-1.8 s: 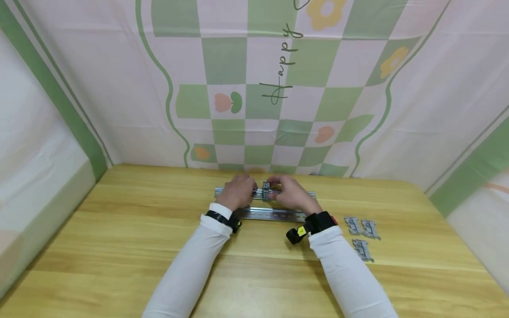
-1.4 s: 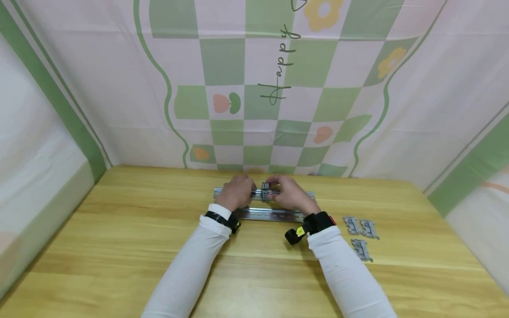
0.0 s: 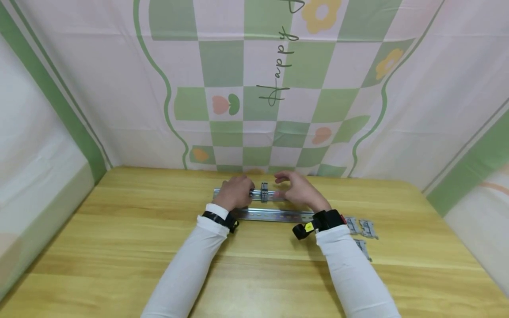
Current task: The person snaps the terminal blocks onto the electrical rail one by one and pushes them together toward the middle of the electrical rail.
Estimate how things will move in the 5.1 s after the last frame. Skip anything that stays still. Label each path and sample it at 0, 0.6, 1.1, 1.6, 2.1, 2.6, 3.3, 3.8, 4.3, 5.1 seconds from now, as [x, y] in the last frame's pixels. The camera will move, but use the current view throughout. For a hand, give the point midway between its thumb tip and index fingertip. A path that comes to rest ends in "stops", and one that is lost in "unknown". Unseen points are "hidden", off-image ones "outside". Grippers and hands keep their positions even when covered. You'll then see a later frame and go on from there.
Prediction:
gray terminal block: [352, 226] [352, 226] [352, 226] [352, 226] [349, 222] [349, 221] [347, 213] [347, 213] [338, 208] [317, 206]
left hand: [262, 195] [264, 197] [272, 210] [269, 217] stops
right hand: [285, 185] [301, 186] [326, 199] [351, 217] [354, 223] [356, 222] [352, 215] [353, 217] [342, 209] [324, 207]

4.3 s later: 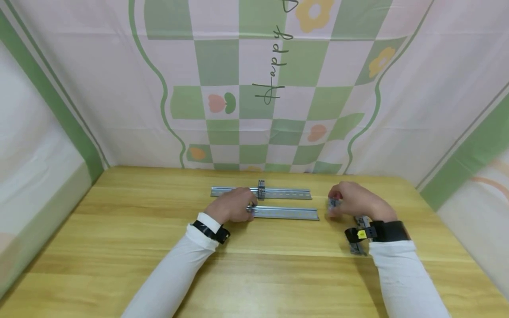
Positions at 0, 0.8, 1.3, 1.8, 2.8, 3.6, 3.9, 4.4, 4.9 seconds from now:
gray terminal block: [333, 204] [313, 203] [299, 203] [277, 206] [264, 207] stops
right hand: [337, 206] [319, 204] [307, 203] [285, 206] [274, 205] stops

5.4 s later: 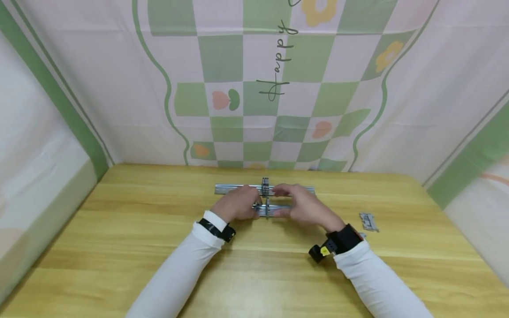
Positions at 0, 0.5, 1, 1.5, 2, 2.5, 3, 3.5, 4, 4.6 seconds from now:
gray terminal block: [368, 222] [368, 222] [368, 222] [368, 222] [366, 220] [365, 218] [342, 206] [300, 199] [281, 200] [271, 205]
right hand: [283, 202] [298, 203] [336, 206] [365, 213] [371, 221] [369, 221] [346, 208] [307, 198] [290, 198] [282, 201]

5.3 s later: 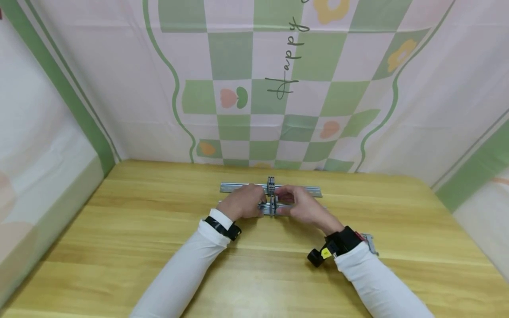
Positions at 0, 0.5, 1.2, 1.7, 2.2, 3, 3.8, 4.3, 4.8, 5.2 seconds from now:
right hand: [286, 201] [285, 202] [285, 204] [284, 205] [283, 204] [310, 211] [349, 236] [363, 246] [365, 245] [367, 244]

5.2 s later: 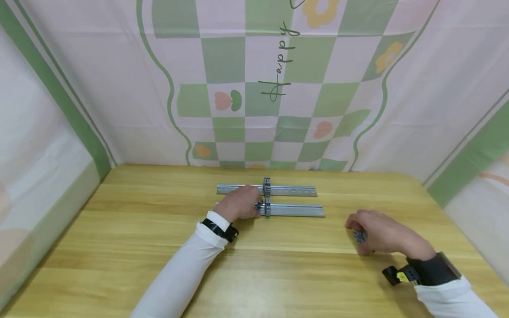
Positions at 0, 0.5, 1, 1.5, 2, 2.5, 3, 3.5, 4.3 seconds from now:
gray terminal block: [360, 237] [338, 221] [298, 203] [274, 198] [271, 202] [271, 204] stops
right hand: [361, 241] [340, 223] [305, 204] [283, 196] [281, 199] [280, 200] [281, 202] [281, 204] [284, 210]

